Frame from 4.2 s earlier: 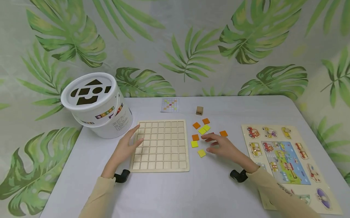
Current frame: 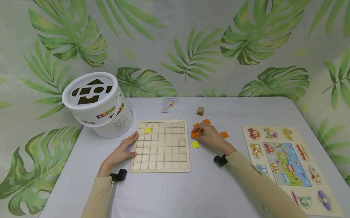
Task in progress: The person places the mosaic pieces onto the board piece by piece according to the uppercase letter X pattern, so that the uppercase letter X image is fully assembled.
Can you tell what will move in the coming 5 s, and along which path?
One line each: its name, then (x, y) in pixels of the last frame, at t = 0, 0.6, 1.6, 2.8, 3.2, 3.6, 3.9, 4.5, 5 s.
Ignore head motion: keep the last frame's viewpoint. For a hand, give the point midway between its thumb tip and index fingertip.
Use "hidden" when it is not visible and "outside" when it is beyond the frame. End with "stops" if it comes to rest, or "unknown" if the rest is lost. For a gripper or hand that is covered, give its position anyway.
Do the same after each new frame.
orange square tile: (194, 135) (177, 129) stops
yellow square tile: (195, 145) (195, 145) (195, 145) (161, 135) (155, 136) stops
orange square tile: (196, 125) (196, 125) (196, 125) (196, 125) (196, 125) (196, 125) (197, 125) (197, 126) (173, 133)
right hand: (197, 135) (179, 129) (197, 137) (164, 135) (158, 136) (166, 131) (191, 124) (197, 126) (174, 134)

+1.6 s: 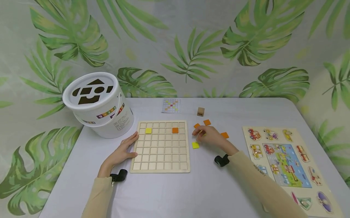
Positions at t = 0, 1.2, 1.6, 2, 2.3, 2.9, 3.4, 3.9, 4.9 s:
yellow square tile: (195, 145) (161, 135) (155, 136) stops
orange square tile: (197, 126) (197, 126) (197, 126) (197, 126) (197, 126) (197, 127) (173, 133) (168, 137) (168, 137)
right hand: (197, 137) (165, 135) (159, 137) (166, 131) (191, 125) (198, 127) (174, 134) (169, 136) (214, 136)

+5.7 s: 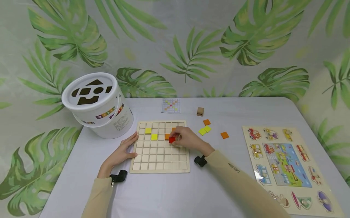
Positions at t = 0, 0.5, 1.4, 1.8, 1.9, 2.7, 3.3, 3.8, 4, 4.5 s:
red square tile: (172, 140) (161, 143) stops
orange square tile: (224, 135) (224, 135) (224, 135) (224, 135) (223, 134) (162, 146) (153, 150) stops
right hand: (174, 140) (162, 143) (221, 131) (225, 135) (224, 134) (164, 147) (155, 150) (169, 140) (190, 131) (204, 132)

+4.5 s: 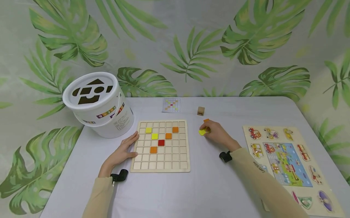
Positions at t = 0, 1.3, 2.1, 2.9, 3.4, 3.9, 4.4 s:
yellow square tile: (202, 132) (168, 149) stops
orange square tile: (206, 121) (206, 121) (206, 121) (207, 122) (201, 123) (165, 147) (146, 158)
right hand: (204, 132) (171, 148) (211, 129) (208, 122) (202, 124) (168, 147) (149, 157)

